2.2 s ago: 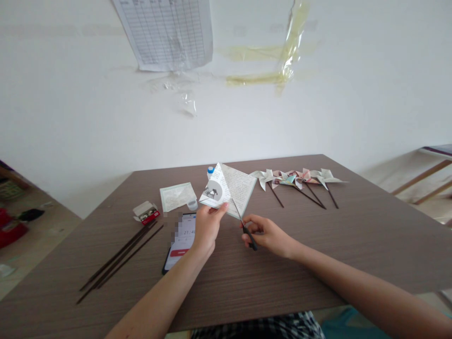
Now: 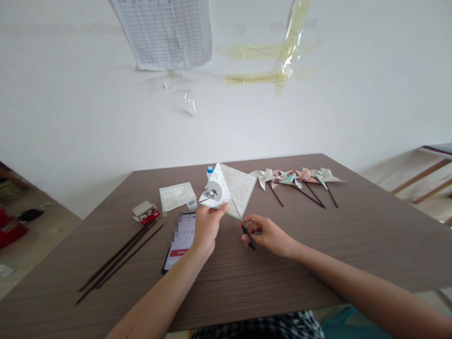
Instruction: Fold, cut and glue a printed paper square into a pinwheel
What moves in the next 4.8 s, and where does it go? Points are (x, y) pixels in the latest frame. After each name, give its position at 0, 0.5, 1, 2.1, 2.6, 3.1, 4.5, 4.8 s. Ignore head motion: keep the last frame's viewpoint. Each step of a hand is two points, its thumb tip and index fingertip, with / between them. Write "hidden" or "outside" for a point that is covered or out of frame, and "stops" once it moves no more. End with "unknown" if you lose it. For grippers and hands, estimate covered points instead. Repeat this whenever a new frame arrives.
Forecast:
printed paper square with round picture: (229, 190) (225, 191) (237, 198) (245, 198) (243, 196) (245, 193) (226, 188) (225, 187)
black-handled scissors: (244, 227) (247, 225) (266, 196) (262, 197) (262, 197) (261, 199) (253, 211) (253, 210)
left hand: (231, 201)/(225, 202) (227, 201)/(221, 202) (228, 206)/(228, 208) (233, 204)/(229, 207) (236, 208)/(235, 210) (241, 209)/(237, 209) (234, 206)/(231, 209) (232, 205)/(229, 209)
right hand: (237, 242)/(242, 230) (243, 237)/(245, 227) (264, 201)/(260, 192) (258, 207)/(259, 197) (257, 206)/(260, 197) (254, 207)/(258, 199) (245, 214)/(247, 213) (245, 214)/(248, 215)

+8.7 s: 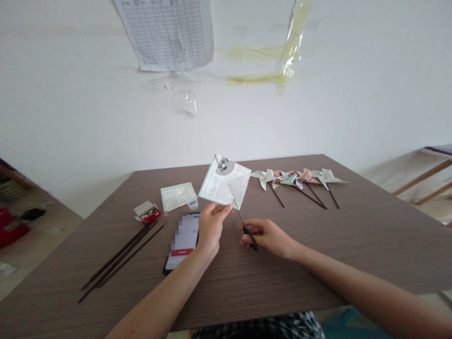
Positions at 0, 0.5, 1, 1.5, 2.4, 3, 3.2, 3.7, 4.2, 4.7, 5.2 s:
printed paper square with round picture: (226, 183) (230, 185) (229, 185) (227, 186) (230, 187) (230, 188) stops
black-handled scissors: (245, 227) (245, 225) (246, 225) (246, 225) (247, 224) (247, 224) (247, 224) (247, 224) (247, 224) (247, 228) (262, 207)
right hand: (238, 241)/(239, 234) (238, 238)/(240, 231) (238, 238)/(240, 231) (238, 237)/(240, 231) (241, 236)/(241, 229) (239, 237)/(239, 230) (238, 236)/(239, 230) (238, 236)/(240, 231) (238, 238)/(240, 231) (239, 240)/(240, 233) (257, 212)/(252, 205)

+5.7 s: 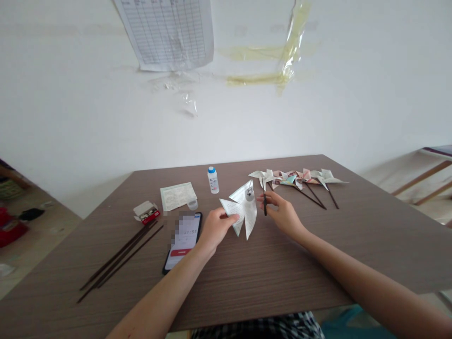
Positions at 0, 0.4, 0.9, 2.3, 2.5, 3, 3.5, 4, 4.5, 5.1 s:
printed paper square with round picture: (242, 206) (244, 209) (243, 208) (240, 195) (240, 197) (241, 194) (241, 192) (229, 186) (221, 185) (217, 183)
black-handled scissors: (265, 199) (264, 200) (262, 202) (263, 202) (263, 202) (262, 203) (262, 204) (257, 208) (251, 215) (245, 225)
left hand: (239, 215)/(239, 214) (237, 216)/(238, 214) (231, 207)/(229, 211) (240, 214)/(240, 211) (242, 215)/(242, 214) (238, 213)/(238, 215) (238, 212)/(237, 213) (230, 205)/(228, 210) (227, 201)/(223, 207) (225, 199)/(220, 205)
right hand: (260, 206)/(259, 198) (259, 208)/(257, 201) (255, 211)/(255, 203) (252, 207)/(257, 199) (252, 207)/(257, 199) (250, 207)/(256, 201) (251, 208)/(256, 201) (249, 213)/(248, 204) (244, 221)/(241, 219) (239, 235)/(240, 232)

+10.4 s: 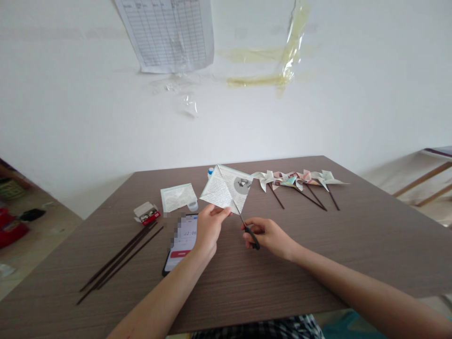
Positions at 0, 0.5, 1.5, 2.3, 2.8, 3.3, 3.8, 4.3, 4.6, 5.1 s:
printed paper square with round picture: (227, 188) (229, 190) (231, 190) (231, 190) (231, 190) (228, 195) (230, 205) (233, 210) stops
black-handled scissors: (245, 226) (246, 225) (246, 224) (246, 223) (246, 223) (246, 227) (262, 228) (272, 201) (270, 203) (269, 206)
left hand: (233, 207)/(228, 207) (236, 207)/(230, 207) (234, 210)/(232, 208) (235, 211)/(232, 209) (235, 210)/(232, 211) (234, 209)/(229, 209) (231, 217)/(228, 211) (229, 223)/(215, 198) (228, 225)/(232, 216) (229, 226)/(232, 222)
right hand: (237, 238)/(240, 233) (238, 236)/(241, 231) (237, 234)/(241, 229) (237, 234)/(241, 230) (237, 234)/(241, 230) (237, 240)/(241, 232) (264, 239)/(256, 232) (276, 207)/(273, 201) (274, 208)/(269, 205) (273, 211)/(268, 208)

